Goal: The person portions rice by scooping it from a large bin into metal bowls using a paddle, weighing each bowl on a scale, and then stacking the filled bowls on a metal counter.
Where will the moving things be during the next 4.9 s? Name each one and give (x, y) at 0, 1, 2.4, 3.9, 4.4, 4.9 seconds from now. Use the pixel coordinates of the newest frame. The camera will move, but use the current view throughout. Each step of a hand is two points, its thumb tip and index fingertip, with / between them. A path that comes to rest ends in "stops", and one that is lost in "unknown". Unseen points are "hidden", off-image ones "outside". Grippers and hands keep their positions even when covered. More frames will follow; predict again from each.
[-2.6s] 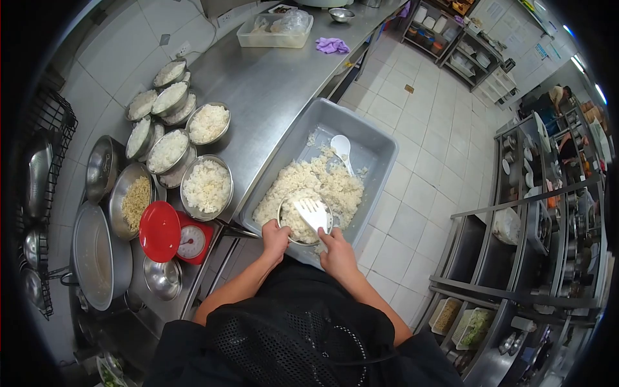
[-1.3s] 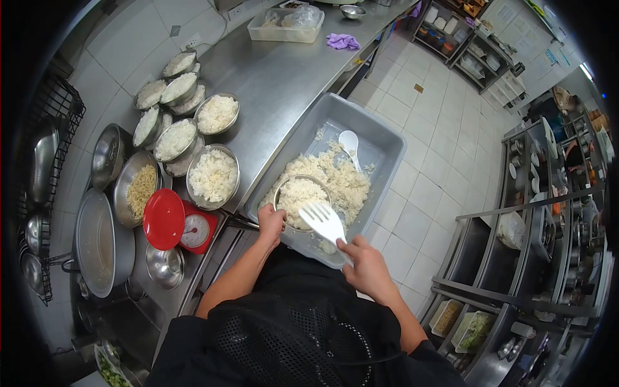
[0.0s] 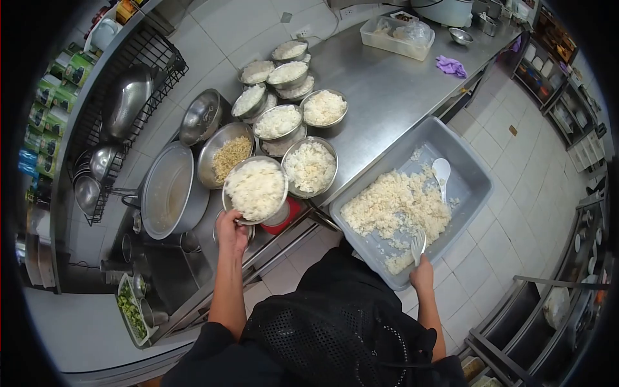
white slotted rice paddle: (418, 248) (390, 251) (397, 231) (393, 230) (386, 225) (386, 236)
metal rice bowl: (255, 190) (242, 195) stops
left hand: (238, 214)/(238, 205) (218, 216)/(223, 223) (220, 207)/(224, 209) (210, 213)/(210, 199) (223, 207)/(226, 193) (215, 216)/(213, 214)
right hand: (418, 267)/(420, 254) (398, 269)/(399, 266) (406, 252)/(403, 241) (409, 255)/(410, 244) (398, 253)/(400, 242) (403, 258)/(404, 247)

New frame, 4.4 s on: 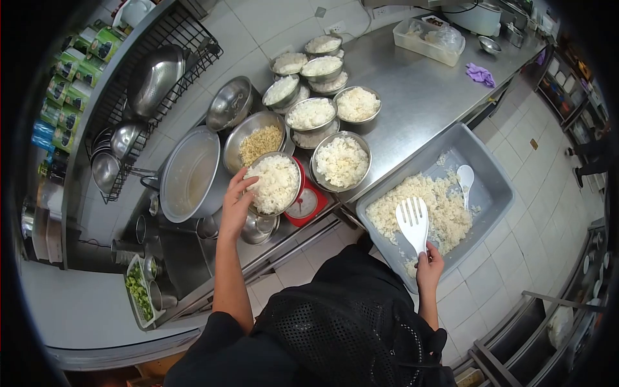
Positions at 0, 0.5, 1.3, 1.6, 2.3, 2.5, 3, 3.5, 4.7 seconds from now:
white slotted rice paddle: (414, 225) (415, 236) (413, 240) (409, 240) (416, 245) (420, 249) (420, 242) stops
metal rice bowl: (273, 183) (272, 185) (272, 185) (272, 184) (262, 173) (276, 142) (345, 81) (350, 84) (361, 57)
metal rice bowl: (358, 105) (358, 105) (358, 105) (358, 105) (358, 105) (358, 105) (358, 105) (358, 105) (366, 76)
left hand: (253, 194)/(257, 180) (242, 203)/(240, 200) (244, 206)/(243, 202) (245, 202)/(242, 199) (238, 193)/(237, 195) (250, 162)/(248, 164) (322, 83)/(318, 84) (339, 75)/(332, 65) (316, 61)/(318, 48)
right hand: (423, 255)/(425, 245) (425, 260)/(427, 250) (423, 267)/(423, 258) (420, 265)/(421, 256) (424, 269)/(428, 260) (424, 269)/(431, 260) (419, 266)/(428, 258) (397, 151)/(399, 145) (371, 81)/(372, 79)

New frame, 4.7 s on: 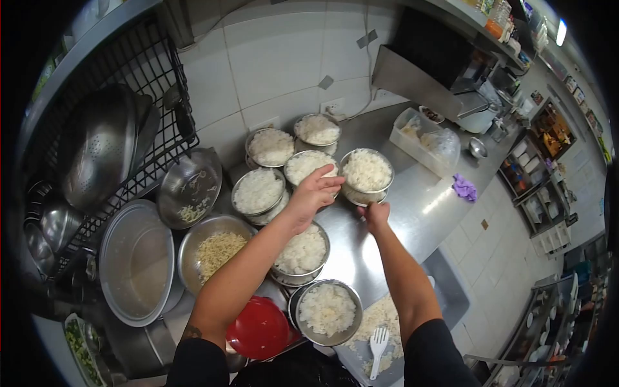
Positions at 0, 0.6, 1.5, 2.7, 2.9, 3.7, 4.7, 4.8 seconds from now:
white slotted rice paddle: (378, 347) (378, 347) (378, 347) (378, 347) (378, 347) (381, 345) (391, 347) (398, 343)
metal rice bowl: (364, 194) (363, 181) stops
stack of metal rice bowls: (299, 253) (296, 252) (400, 269) (398, 281) (398, 287) stops
stack of metal rice bowls: (260, 193) (261, 193) (265, 199) (347, 229) (325, 250) stops
left hand: (331, 198)/(333, 168) (262, 213)/(260, 203) (291, 228)/(291, 227) (343, 267)/(344, 267) (342, 275)/(345, 272) (239, 338)/(238, 332) (339, 292)/(321, 290) (335, 293)/(319, 290)
right hand: (367, 202)/(368, 197) (319, 256)/(315, 251) (396, 290)/(401, 280) (395, 303)/(397, 295) (405, 320)/(406, 317) (377, 363)/(382, 360) (379, 369)/(385, 364) (382, 365)/(388, 360)

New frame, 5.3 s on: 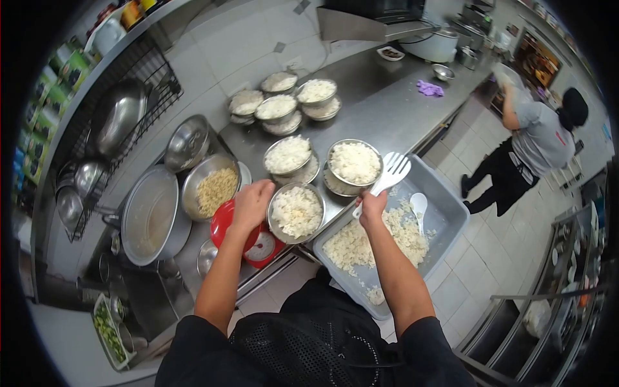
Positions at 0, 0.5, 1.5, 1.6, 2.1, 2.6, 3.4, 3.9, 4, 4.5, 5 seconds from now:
white slotted rice paddle: (389, 176) (378, 192) (402, 252) (417, 233) (391, 270) (363, 269) (404, 236) (390, 234) (384, 242) (373, 252) (377, 259)
metal rice bowl: (210, 257) (210, 257) (225, 261) (224, 259) (187, 254) (376, 223) (365, 249) (350, 238) (349, 237) (358, 242) (373, 251)
left hand: (273, 186)/(271, 186) (205, 268)/(191, 263) (197, 275)/(198, 281) (192, 273)/(194, 277) (162, 283)/(161, 284) (284, 247)/(281, 254) (337, 256)/(336, 256) (309, 265)/(309, 264) (310, 263)/(310, 262) (318, 258)/(314, 261) (344, 259)/(340, 261)
right hand: (362, 187)/(370, 185) (357, 209)/(364, 203) (420, 259)/(417, 254) (425, 252)/(424, 247) (402, 275)/(403, 275) (366, 277)/(363, 272) (414, 258)/(415, 244) (398, 244)/(397, 235) (391, 252)/(389, 243) (376, 263)/(374, 251) (395, 288)/(391, 270)

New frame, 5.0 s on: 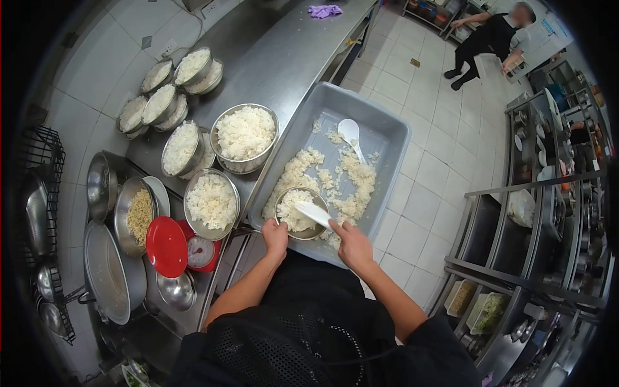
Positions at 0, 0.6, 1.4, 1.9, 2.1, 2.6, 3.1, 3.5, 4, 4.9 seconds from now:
white slotted rice paddle: (315, 214) (343, 205) (330, 220) (330, 224) (321, 212) (312, 234) (344, 226) (333, 223) (347, 214) (343, 221)
metal rice bowl: (301, 213) (276, 237) (162, 257) (161, 257) (160, 252) (308, 232) (261, 242) (159, 256) (161, 256) (121, 177)
left hand: (284, 224)/(281, 229) (250, 253)/(249, 248) (162, 278)/(159, 277) (153, 279)/(157, 277) (163, 276)/(158, 274) (284, 248)/(280, 256) (242, 262)/(239, 256) (165, 279)/(161, 281) (158, 280)/(162, 280) (115, 195)/(115, 200)
right hand: (347, 238)/(335, 220) (360, 226)/(355, 212) (342, 241)/(344, 228) (341, 243)/(342, 230) (333, 244)/(330, 222) (335, 266)/(330, 245) (352, 246)/(353, 231) (347, 241)/(344, 227) (355, 235)/(352, 225) (350, 242)/(345, 234)

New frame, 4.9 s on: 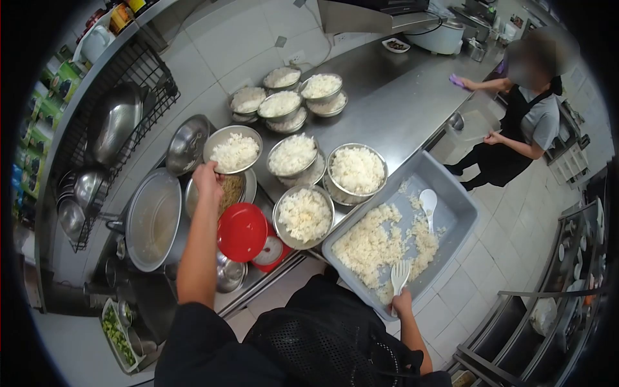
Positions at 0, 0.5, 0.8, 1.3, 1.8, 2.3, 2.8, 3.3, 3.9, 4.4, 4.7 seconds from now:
white slotted rice paddle: (399, 278) (392, 278) (396, 267) (398, 251) (381, 255) (407, 260) (399, 267) (415, 207) (381, 266) (382, 260) (417, 254)
metal rice bowl: (233, 150) (256, 145) stops
metal rice bowl: (227, 273) (227, 273) (227, 273) (227, 273) (220, 270) (230, 265) (378, 270) (330, 272) (333, 266) (369, 262) (356, 271)
left hand: (214, 161)/(212, 165) (238, 148)/(237, 146) (237, 144)/(232, 142) (208, 262)/(192, 256) (200, 275)/(202, 280) (211, 284)/(209, 280) (359, 274)/(361, 267) (312, 281)/(313, 271) (315, 275)/(316, 265) (351, 268)/(350, 250) (338, 280)/(340, 262)
right hand: (398, 298)/(396, 290) (389, 299)/(388, 292) (400, 286)/(404, 279) (405, 264)/(405, 252) (384, 271)/(382, 256) (409, 278)/(412, 263) (415, 296)/(412, 276) (426, 225)/(425, 213) (388, 275)/(382, 265) (402, 291)/(399, 274) (423, 275)/(425, 262)

